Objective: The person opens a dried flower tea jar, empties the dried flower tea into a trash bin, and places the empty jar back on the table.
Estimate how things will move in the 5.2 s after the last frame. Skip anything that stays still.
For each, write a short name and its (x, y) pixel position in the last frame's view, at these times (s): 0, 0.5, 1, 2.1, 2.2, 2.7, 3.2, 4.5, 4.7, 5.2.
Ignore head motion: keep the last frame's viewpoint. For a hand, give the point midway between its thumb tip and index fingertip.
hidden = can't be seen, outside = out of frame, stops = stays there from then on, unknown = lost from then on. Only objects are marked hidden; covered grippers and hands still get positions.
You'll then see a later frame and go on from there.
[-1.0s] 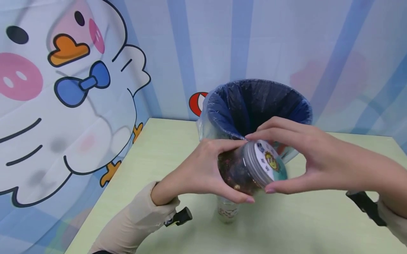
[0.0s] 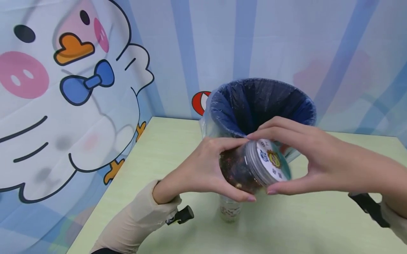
clear plastic tea jar: (244, 167) (243, 166) (243, 166) (243, 167) (242, 167) (243, 169) (243, 167) (235, 158) (232, 158) (225, 156)
round jar lid with cartoon label: (272, 162) (271, 163) (271, 159) (270, 159) (270, 158) (272, 164) (278, 160) (299, 184) (300, 188) (299, 198)
left hand: (248, 165) (248, 167) (247, 166) (248, 168) (247, 167) (248, 168) (247, 168) (235, 161) (232, 160) (225, 157)
right hand: (253, 163) (256, 169) (253, 158) (251, 157) (252, 158) (256, 168) (265, 163) (279, 186) (280, 190) (280, 197)

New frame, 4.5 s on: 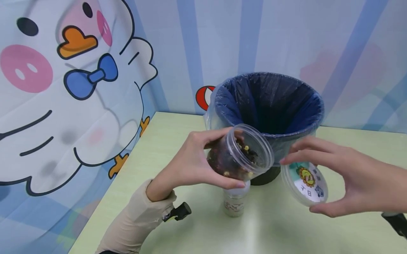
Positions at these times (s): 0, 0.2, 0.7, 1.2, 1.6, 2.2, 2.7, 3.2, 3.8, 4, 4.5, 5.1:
clear plastic tea jar: (240, 154) (237, 154) (230, 152) (228, 149) (226, 147) (220, 135) (217, 121) (216, 111) (214, 100) (214, 98) (220, 86) (223, 79)
round jar lid with cartoon label: (306, 181) (307, 185) (304, 195) (304, 201) (305, 204) (305, 205) stops
left hand: (240, 157) (237, 156) (229, 154) (227, 152) (225, 150) (220, 138) (217, 125) (215, 116) (215, 107) (215, 104) (220, 94) (220, 83)
right hand: (285, 183) (286, 187) (285, 194) (287, 199) (287, 201) (287, 204) (288, 205) (287, 205) (308, 158) (313, 134) (305, 118) (302, 119)

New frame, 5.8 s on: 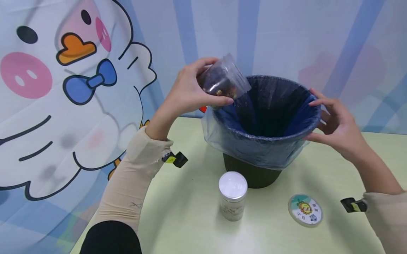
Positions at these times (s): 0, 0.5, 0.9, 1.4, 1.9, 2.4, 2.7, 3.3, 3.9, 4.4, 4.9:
clear plastic tea jar: (225, 80) (226, 81) (228, 82) (231, 83) (233, 86) (232, 86) (234, 85) (239, 83) (244, 90) stops
left hand: (223, 85) (226, 85) (229, 86) (232, 87) (235, 90) (234, 90) (234, 89) (238, 86) (240, 92) stops

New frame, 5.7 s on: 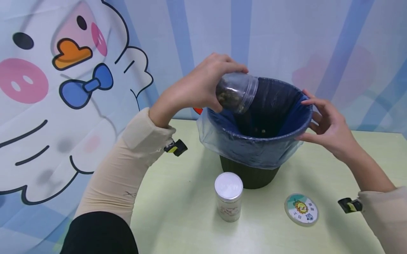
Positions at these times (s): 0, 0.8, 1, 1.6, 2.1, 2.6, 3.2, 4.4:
clear plastic tea jar: (237, 92) (239, 93) (238, 94) (241, 94) (242, 95) (247, 99) (247, 100) (241, 95)
left hand: (231, 94) (232, 94) (232, 95) (233, 95) (234, 94) (241, 92) (245, 92) (235, 95)

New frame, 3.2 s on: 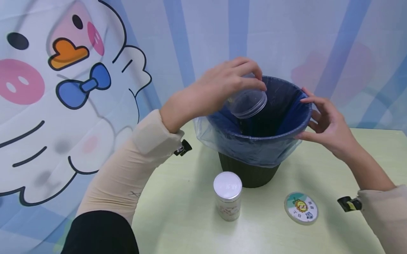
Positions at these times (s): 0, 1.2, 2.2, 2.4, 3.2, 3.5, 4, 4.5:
clear plastic tea jar: (246, 98) (240, 93) (234, 77) (234, 77) (233, 77) (230, 77) (226, 78) (219, 83)
left hand: (244, 91) (234, 94) (229, 81) (229, 81) (228, 80) (225, 81) (222, 83) (215, 88)

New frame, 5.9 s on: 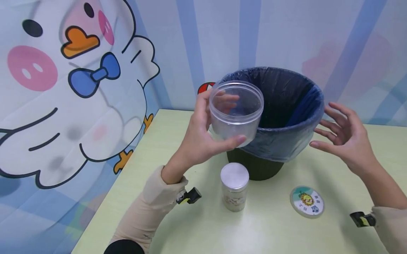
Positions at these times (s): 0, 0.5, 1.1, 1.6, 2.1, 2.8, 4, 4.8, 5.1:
clear plastic tea jar: (236, 113) (245, 134) (291, 189) (297, 203) (296, 208) (288, 207) (281, 204) stops
round jar lid with cartoon label: (307, 201) (307, 201) (307, 201) (307, 201) (307, 201) (307, 201) (308, 200) (312, 191) (313, 185)
left hand: (230, 114) (239, 137) (274, 188) (282, 200) (283, 204) (279, 201) (274, 199) stops
right hand: (312, 125) (312, 127) (315, 133) (314, 146) (309, 163) (299, 182) (292, 197) (294, 190) (295, 186)

